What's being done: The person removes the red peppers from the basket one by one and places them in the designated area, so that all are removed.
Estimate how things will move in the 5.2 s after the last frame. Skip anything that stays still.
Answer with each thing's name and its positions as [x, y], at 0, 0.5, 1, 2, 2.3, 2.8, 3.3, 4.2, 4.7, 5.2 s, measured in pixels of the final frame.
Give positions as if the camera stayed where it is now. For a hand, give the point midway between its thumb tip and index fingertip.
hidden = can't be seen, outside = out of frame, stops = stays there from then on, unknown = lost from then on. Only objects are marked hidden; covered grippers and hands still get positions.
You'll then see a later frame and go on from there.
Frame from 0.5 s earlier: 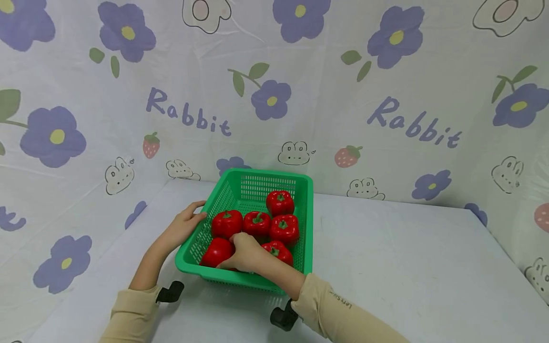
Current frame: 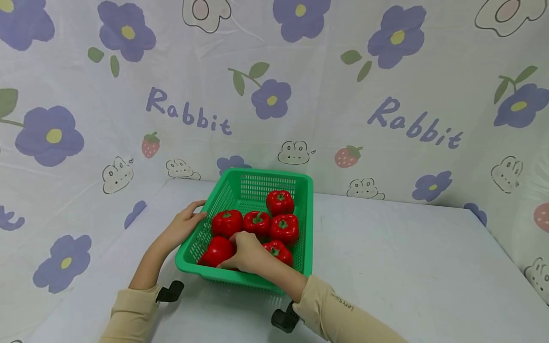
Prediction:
red bell pepper: [219, 253] [215, 250] [219, 244] [258, 216] [271, 208] [293, 199] [316, 197] [334, 209] [338, 218] [339, 223]
right hand: [233, 246] [232, 241] [238, 232] [274, 210] [285, 204] [304, 198] [326, 196] [341, 208] [344, 215] [346, 220]

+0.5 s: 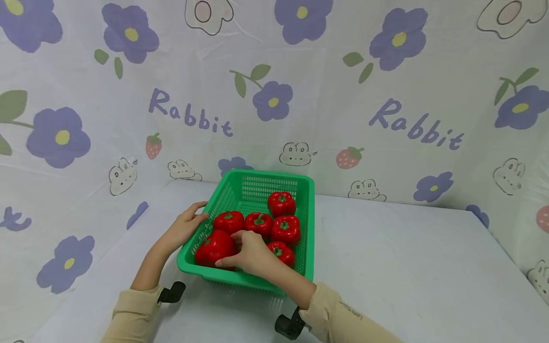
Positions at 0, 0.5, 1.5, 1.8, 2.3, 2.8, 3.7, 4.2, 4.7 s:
red bell pepper: [216, 251] [221, 245] [259, 217] [272, 209] [295, 201] [318, 198] [336, 210] [339, 220] [341, 225]
right hand: [233, 242] [239, 233] [275, 211] [286, 206] [305, 199] [327, 198] [342, 209] [345, 217] [347, 222]

